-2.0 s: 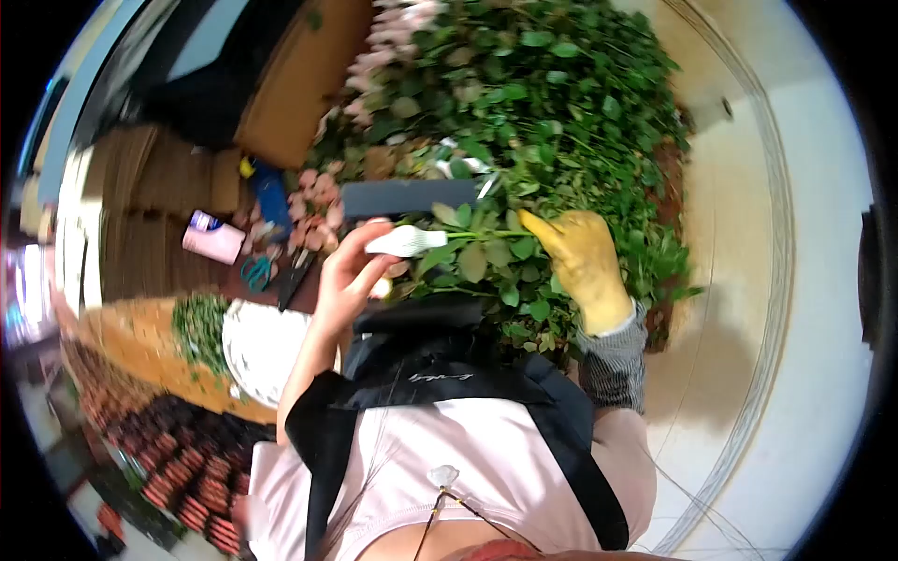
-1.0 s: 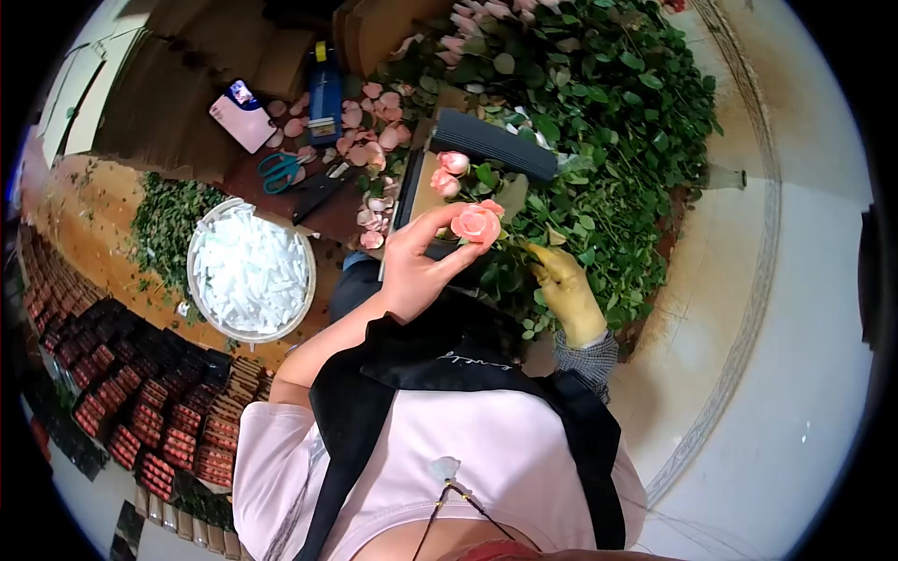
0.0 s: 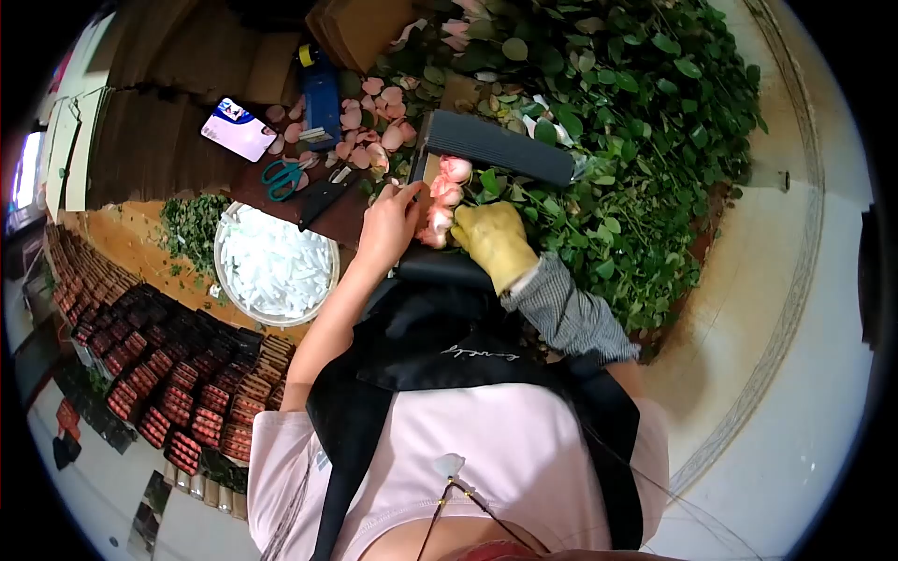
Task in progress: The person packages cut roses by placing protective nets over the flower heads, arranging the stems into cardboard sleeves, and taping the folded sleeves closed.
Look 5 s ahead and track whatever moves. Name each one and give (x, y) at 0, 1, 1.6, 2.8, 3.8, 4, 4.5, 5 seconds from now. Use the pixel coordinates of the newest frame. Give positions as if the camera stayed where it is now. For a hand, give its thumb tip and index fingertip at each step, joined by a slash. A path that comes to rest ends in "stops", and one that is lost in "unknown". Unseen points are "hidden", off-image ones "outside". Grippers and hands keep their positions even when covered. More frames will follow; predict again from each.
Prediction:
black corrugated cardboard sleeve: (480, 194) (480, 194) (480, 194) (480, 194) (480, 194) (453, 220) (460, 215) (464, 206)
left hand: (412, 204)/(418, 184) (436, 236)/(432, 225) (461, 239)/(454, 221) (454, 189)/(439, 167) (436, 187)/(428, 166) (439, 185)/(428, 166) (382, 171)/(394, 170) (285, 67)/(266, 61)
right hand: (456, 230)/(466, 220) (453, 236)/(454, 217) (465, 214)/(456, 189) (467, 212)/(477, 188) (491, 328)/(469, 301) (482, 300)/(491, 289) (461, 223)/(466, 170) (458, 222)/(462, 168)

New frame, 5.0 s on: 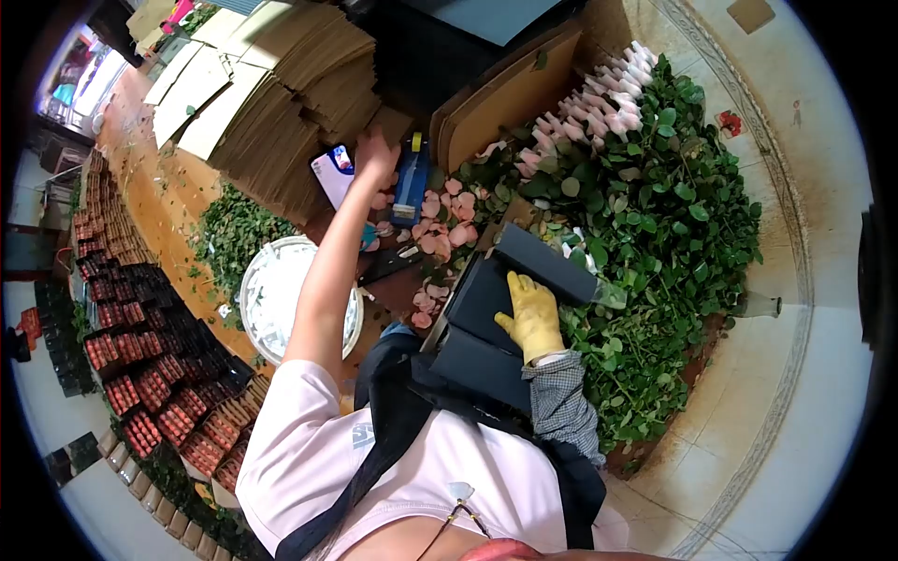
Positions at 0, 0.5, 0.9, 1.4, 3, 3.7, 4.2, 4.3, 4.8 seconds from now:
black corrugated cardboard sleeve: (502, 306) (503, 306) (504, 313) (498, 310) (520, 300) stops
small brown cardboard strip: (391, 126) (392, 123) (394, 111) (497, 301) (518, 291) stops
pink rose with leafy stem: hidden hidden hidden hidden (603, 353) (530, 363) (532, 365) (534, 364) (526, 360)
pink rose with leafy stem: hidden hidden hidden hidden hidden hidden (616, 238) (616, 235) (634, 232)
white mesh flower net: hidden hidden hidden hidden hidden hidden (543, 235) (542, 221) (533, 202)
left hand: (398, 144)/(382, 131) (389, 147)/(382, 142) (399, 144)/(368, 97) (481, 287)/(472, 289) (505, 321)/(497, 301) (487, 337)/(499, 330) (497, 338)/(497, 327) (497, 330)/(498, 326) (475, 335)/(492, 325)
right hand: (499, 316)/(513, 273) (499, 315)/(513, 273) (502, 319)/(517, 277) (509, 310)/(514, 300) (653, 361)/(656, 370) (693, 198)/(698, 189) (642, 249)/(641, 240) (641, 239)/(638, 234) (654, 239)/(655, 223)

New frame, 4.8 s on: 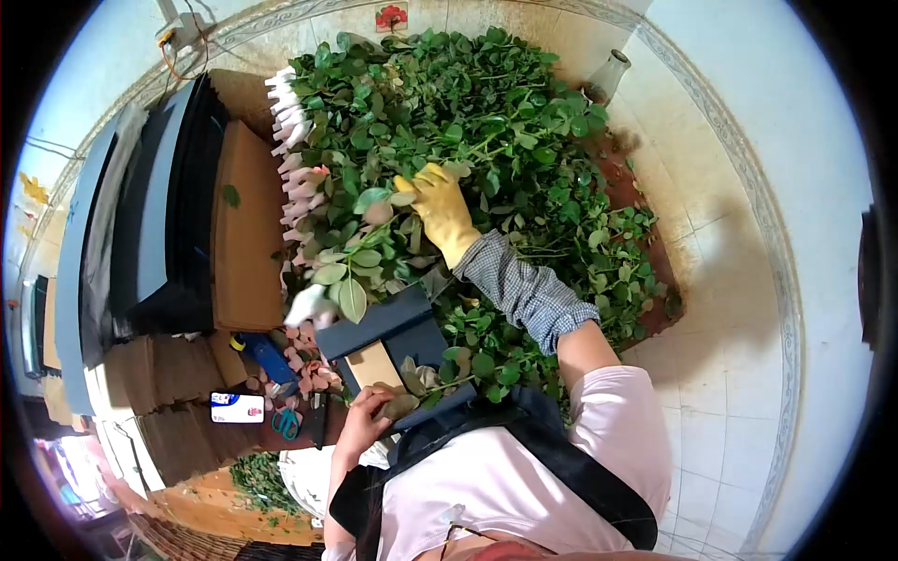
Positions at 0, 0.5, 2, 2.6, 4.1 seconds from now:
pink rose with leafy stem: (452, 384) (440, 389) (418, 405) stops
pink rose with leafy stem: (400, 213) (404, 223) (452, 349) (443, 350) (443, 350)
white mesh flower net: (309, 306) (299, 266) (382, 369) stops
left hand: (390, 417)/(392, 398) (386, 413)/(387, 400) (388, 395)/(383, 379) stops
right hand: (421, 194)/(405, 184) (456, 221)/(439, 189) (481, 353)/(469, 336) (467, 207)/(460, 195) (418, 139)/(405, 120)

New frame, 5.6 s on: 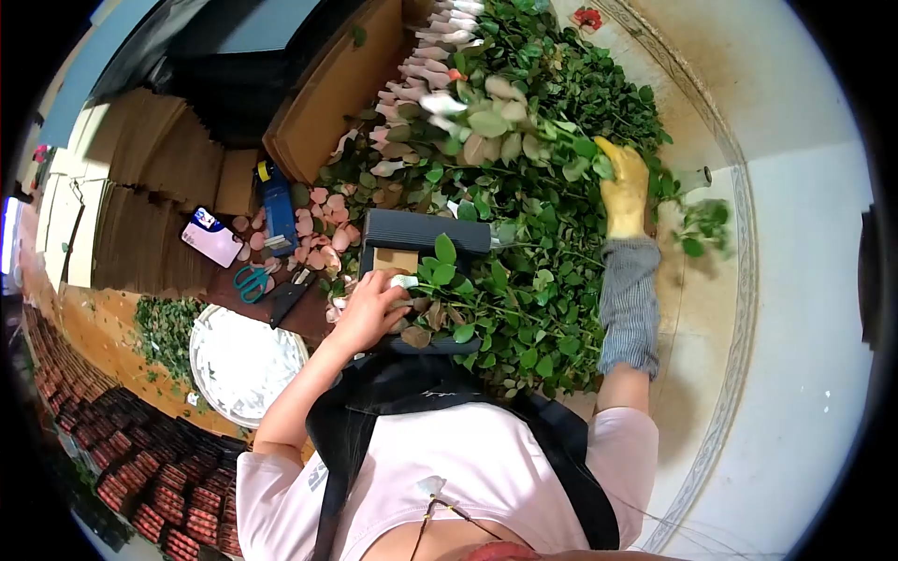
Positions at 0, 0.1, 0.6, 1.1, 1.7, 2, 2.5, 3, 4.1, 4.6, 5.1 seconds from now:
pink rose with leafy stem: (432, 334) (432, 334) (432, 334) (432, 334) (432, 334) (432, 334) (432, 334) (432, 334) (408, 319) (395, 316) (395, 316)
pink rose with leafy stem: (463, 295) (463, 295) (463, 295) (463, 295) (463, 295) (463, 295) (463, 295) (463, 295) (463, 295) (405, 297) (399, 296)
small bunch of pink roses: (547, 135) (539, 154) (477, 284) (487, 278) (470, 281) (566, 283) (492, 269) (451, 268) (426, 261) stops
white mesh flower net: (403, 282) (402, 281) hidden hidden hidden hidden hidden (394, 300) (394, 300) (393, 298) (348, 286)
left hand: (404, 311)/(402, 297) (404, 310)/(403, 290) (401, 313)/(396, 284) (400, 309)/(403, 271) (393, 307)/(396, 276) (398, 307)/(401, 274) (396, 307)/(396, 274) (398, 311)/(397, 278) (373, 311)/(371, 312) (390, 303)/(368, 304) (366, 286)/(349, 282)
right hand: (612, 171)/(601, 142) (612, 196)/(596, 165) (524, 309)/(518, 286) (551, 303)/(559, 276) (523, 304)/(520, 287) (603, 329)/(615, 311) (549, 315)/(541, 294) (532, 305)/(519, 285) (418, 321)/(425, 313) (417, 308)/(424, 298) (419, 295)/(422, 277)

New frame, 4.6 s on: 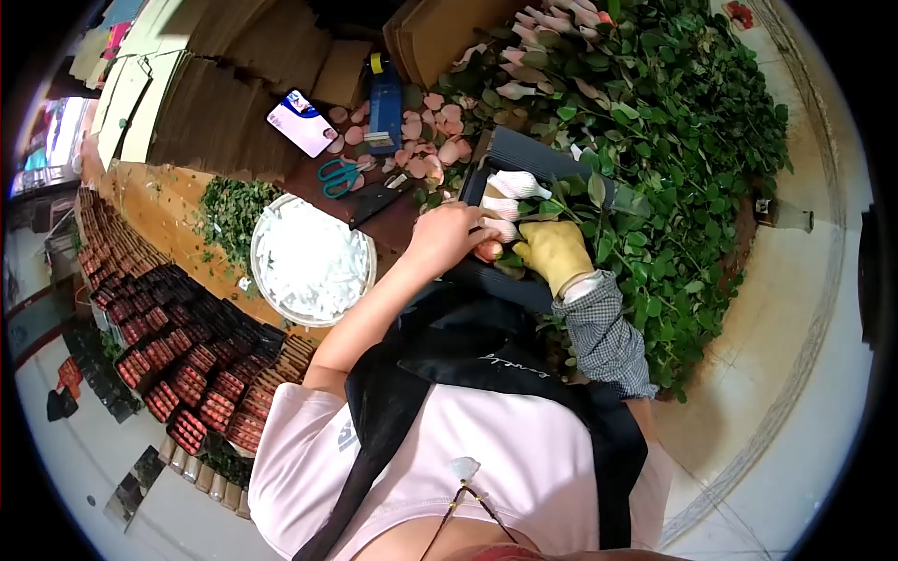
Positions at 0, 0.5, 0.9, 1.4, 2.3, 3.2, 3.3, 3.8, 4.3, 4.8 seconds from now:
small bunch of pink roses: (544, 199) (544, 199) (540, 200) (542, 200) (544, 200) (529, 194) (526, 194) (519, 202) stops
white mesh flower net: (498, 229) (453, 203) hidden hidden hidden hidden hidden hidden hidden hidden
left hand: (493, 233)/(467, 228) (472, 208)/(454, 199) (475, 191)/(474, 194) (497, 198)/(489, 182) (528, 204)/(503, 193) (249, 254)/(248, 253) (299, 236)/(303, 232) (502, 201)/(498, 179) (514, 208)/(516, 167) (521, 208)/(522, 167)
right hand: (517, 247)/(527, 238) (528, 235)/(535, 216) (527, 219)/(535, 208) (536, 210)/(546, 196) (537, 214)/(541, 201) (540, 200)/(548, 188) (539, 203)/(546, 188) (539, 207)/(546, 191) stops

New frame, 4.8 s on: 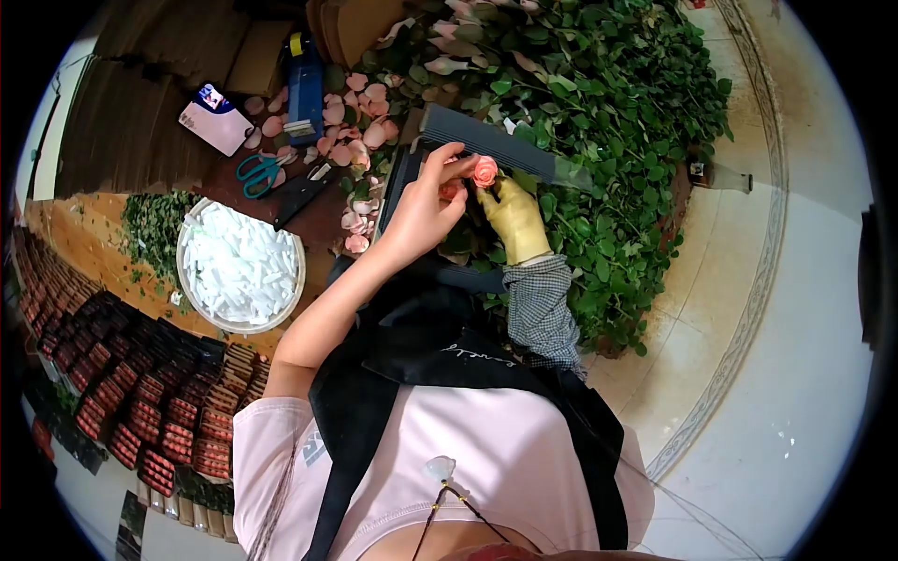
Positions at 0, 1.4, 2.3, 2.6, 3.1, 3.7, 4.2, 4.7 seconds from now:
pink rose with leafy stem: (485, 174) (562, 261) (549, 268) (549, 279) (552, 283) (650, 268) (623, 412) hidden
left hand: (461, 192)/(461, 148) (546, 280)/(553, 245) (537, 285)/(544, 245) (539, 295)/(553, 260) (534, 302)/(557, 272) (480, 271)/(478, 230) (391, 177)/(392, 168) (451, 225)/(465, 187)
right hand: (474, 184)/(482, 174) (531, 263)/(548, 232) (539, 275)/(549, 239) (541, 280)/(546, 248) (537, 281)/(556, 241) (672, 282)/(684, 247) (651, 405)/(660, 408) (619, 288)/(638, 271)

